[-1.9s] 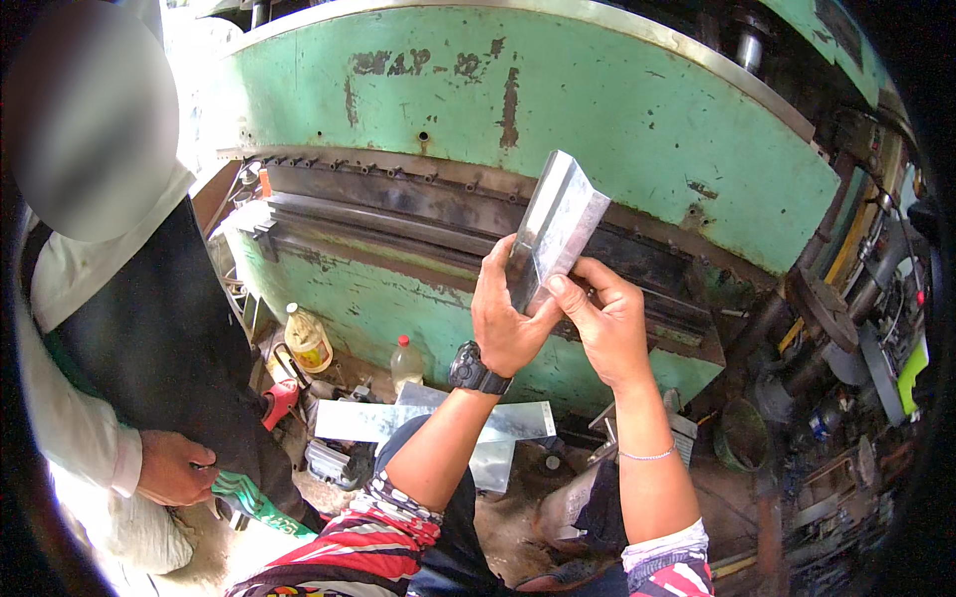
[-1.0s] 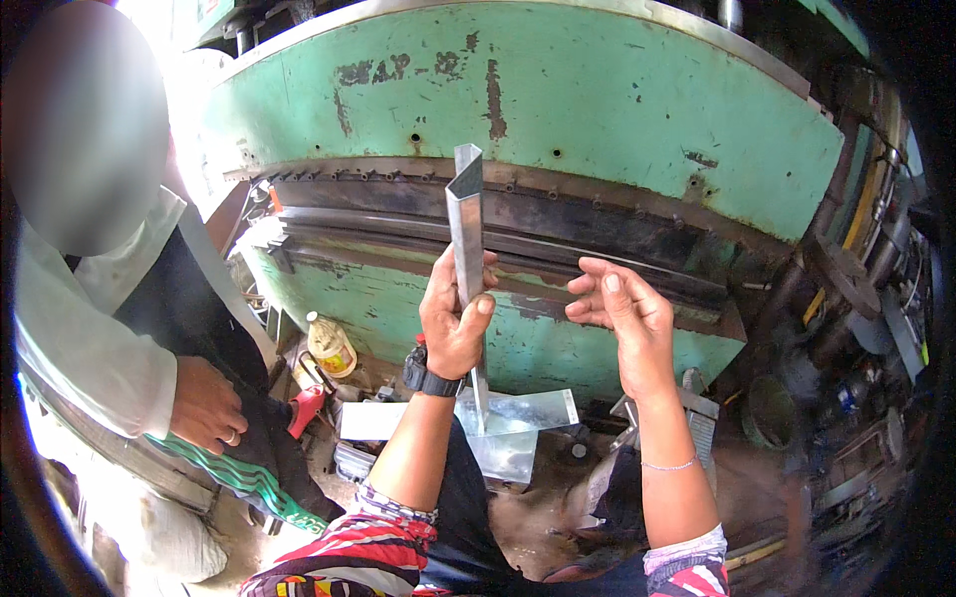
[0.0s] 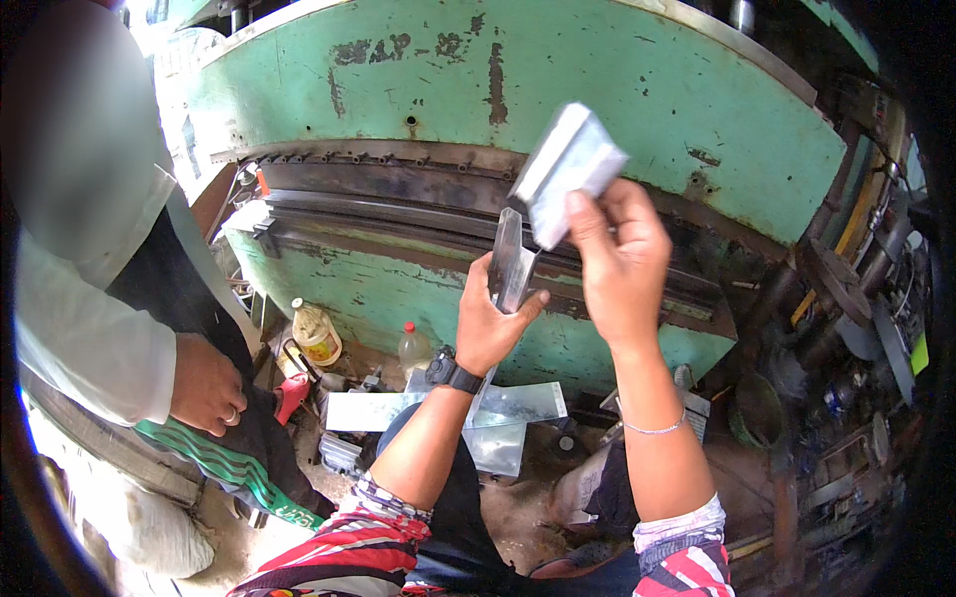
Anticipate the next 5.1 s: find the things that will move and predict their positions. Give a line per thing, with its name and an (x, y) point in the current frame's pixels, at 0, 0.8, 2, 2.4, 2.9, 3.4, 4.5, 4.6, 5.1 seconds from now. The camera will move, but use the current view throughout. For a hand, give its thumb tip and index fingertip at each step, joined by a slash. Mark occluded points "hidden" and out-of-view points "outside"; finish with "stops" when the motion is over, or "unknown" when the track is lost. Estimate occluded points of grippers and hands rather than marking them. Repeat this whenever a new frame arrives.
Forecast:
long bent sheet-metal channel: (506, 291) (480, 286) (548, 360) (549, 307) (550, 282) (554, 288) (538, 288) stops
short bent sheet-metal piece: (569, 172) (757, 339) (587, 280) (579, 233) (614, 229) (589, 206) (578, 209) stops
left hand: (548, 296)/(498, 247) (290, 247)/(321, 234) (453, 394)/(450, 396) (592, 318)/(560, 245) (599, 298)/(543, 223) (602, 299)/(548, 226) (594, 303)/(538, 227) stops
right hand: (582, 197)/(584, 193) (739, 354)/(737, 354) (621, 284)/(604, 289) (584, 249)/(578, 252) (647, 264)/(626, 247) (610, 270)/(595, 249) (628, 246)/(593, 231) (625, 251)/(591, 233) (622, 249)/(566, 220)

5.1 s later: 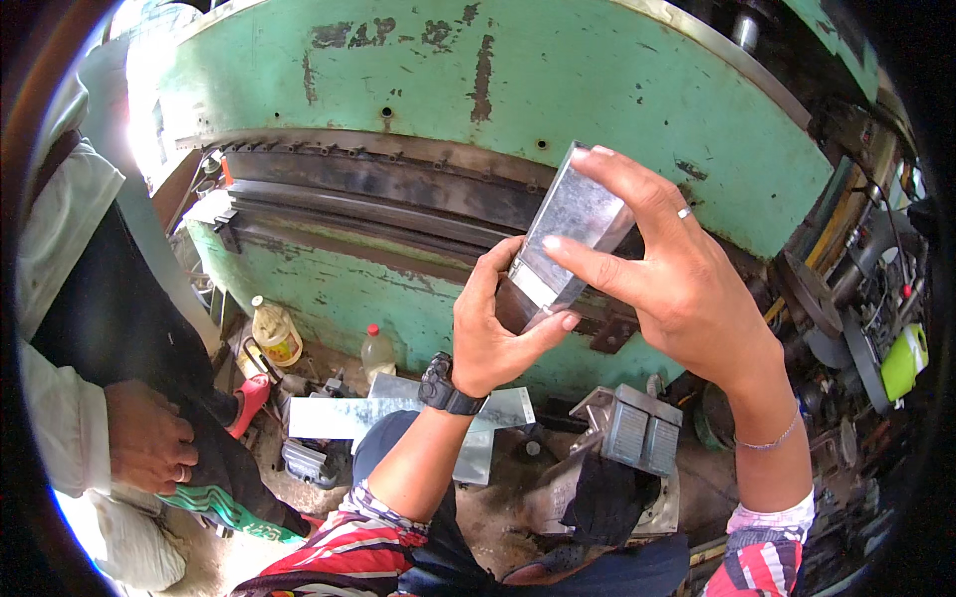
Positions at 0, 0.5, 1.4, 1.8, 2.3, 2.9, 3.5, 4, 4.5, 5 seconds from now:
long bent sheet-metal channel: (517, 307) (520, 314) (516, 319) (519, 323) (524, 322) (531, 332) (542, 340) (543, 342) (534, 333) (530, 323)
short bent sheet-metal piece: (574, 224) (583, 232) (588, 239) (593, 241) (595, 242) (609, 249) (623, 264) stops
left hand: (573, 319)/(519, 239) (570, 322)/(524, 244) (572, 335)/(520, 246) (570, 339)/(518, 253) (574, 336)/(524, 254) (595, 347)/(535, 263) (602, 360)/(544, 269) (599, 361)/(548, 267) (559, 332)/(547, 268) (581, 336)/(531, 237)
right hand: (621, 272)/(566, 240) (572, 294)/(568, 198) (582, 310)/(559, 201) (587, 315)/(564, 201) (592, 310)/(569, 201) (606, 321)/(583, 206) (621, 339)/(593, 221) (623, 338)/(598, 217) (620, 329)/(599, 215) (619, 328)/(597, 213)

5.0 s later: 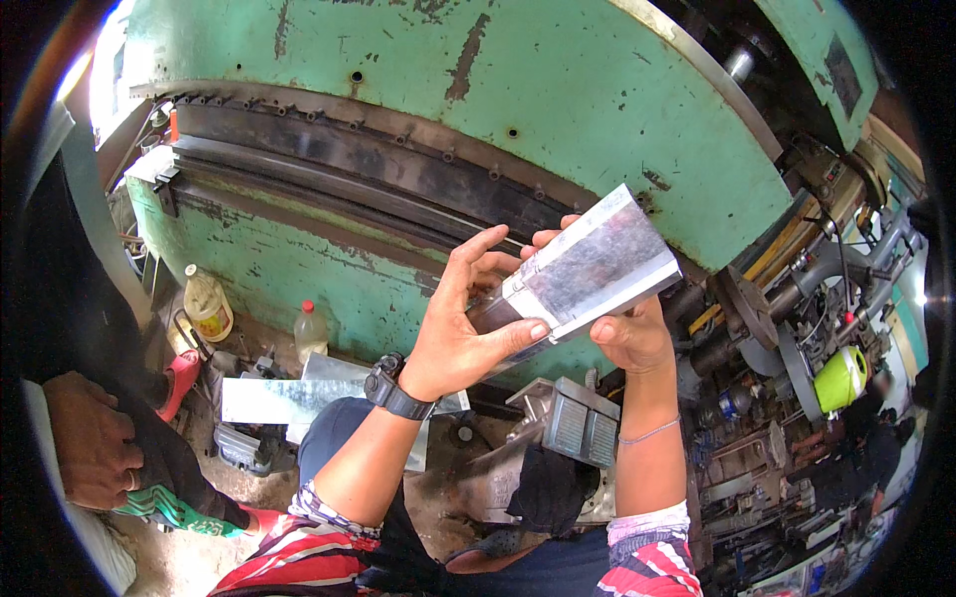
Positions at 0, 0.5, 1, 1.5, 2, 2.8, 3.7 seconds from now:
long bent sheet-metal channel: (493, 316) (492, 316) (493, 317) (470, 354) (402, 289) (375, 270) (422, 222)
short bent sheet-metal piece: (596, 264) (595, 264) (595, 265) (598, 268) (678, 291) hidden (589, 389)
left hand: (544, 334)/(501, 228) (547, 336)/(499, 228) (544, 334)/(499, 230) (511, 355)/(506, 283) (402, 232)/(402, 241) (323, 210)/(328, 205) (347, 191)/(344, 190)

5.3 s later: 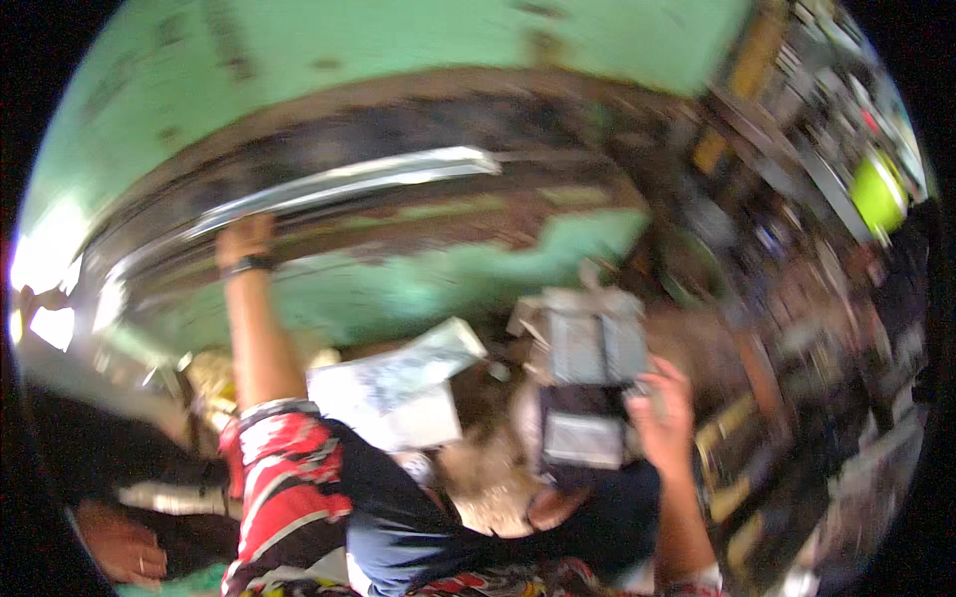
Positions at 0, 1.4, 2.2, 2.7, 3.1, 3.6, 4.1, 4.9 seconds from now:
long bent sheet-metal channel: (344, 182) (341, 186) (338, 188) (338, 188) (336, 188) (337, 188) (341, 186) (326, 191)
left hand: (259, 210)/(250, 216) (254, 209)/(257, 212) (254, 209)/(257, 219) (251, 211)/(256, 216) (248, 209)/(253, 215) (247, 210)/(250, 216) (247, 208)/(252, 214) (236, 245)/(207, 204)
right hand: (628, 410)/(640, 382) (647, 370)/(653, 351) (648, 371)/(655, 350) (647, 371)/(655, 350) (649, 373)/(655, 350) (651, 373)/(658, 352) (656, 372)/(659, 354) (374, 269)/(361, 209)

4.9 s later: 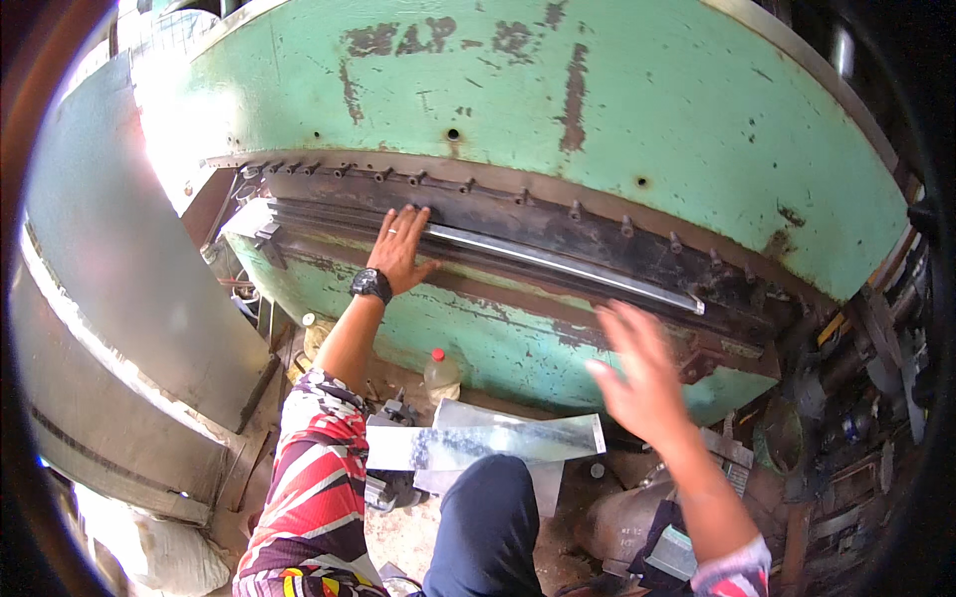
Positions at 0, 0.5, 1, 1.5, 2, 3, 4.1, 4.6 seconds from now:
left hand: (436, 261)/(424, 208) (440, 266)/(434, 220) (438, 270)/(438, 230) (423, 271)/(421, 223) (439, 252)/(435, 214) (412, 327)/(406, 317) (328, 455)/(319, 448) (336, 468)/(328, 462)
right hand: (600, 367)/(613, 314) (423, 270)/(424, 211) (398, 297)/(418, 214) (403, 281)/(419, 210) (416, 258)/(429, 220) (423, 239)/(429, 223) (625, 545)/(581, 500) (613, 490)/(616, 459)

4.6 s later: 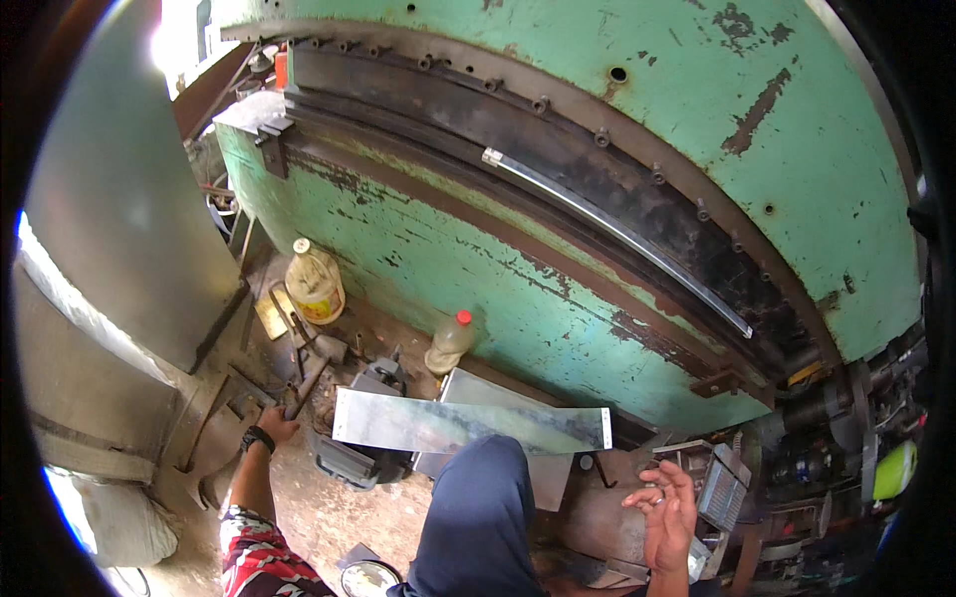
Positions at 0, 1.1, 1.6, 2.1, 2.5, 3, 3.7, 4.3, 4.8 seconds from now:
mallet with wooden handle: (309, 382) (564, 228) (568, 219) (543, 224) (568, 177) (519, 185) (518, 133) (601, 361) (620, 304)
left hand: (297, 429)/(287, 420) (551, 298)/(545, 271) (555, 360)/(555, 336) (558, 369)/(552, 351) (595, 257)/(594, 207) (599, 251)/(594, 212) (597, 251)/(595, 211) (557, 287)/(549, 237) (568, 256)/(574, 200)
right hand: (674, 494)/(664, 462) (550, 266)/(578, 222) (559, 260)/(591, 207) (539, 275)/(564, 218) (572, 242)/(590, 175) (530, 248)/(547, 191) (540, 229)/(559, 154) (579, 433)/(614, 380) (588, 389)/(619, 327)

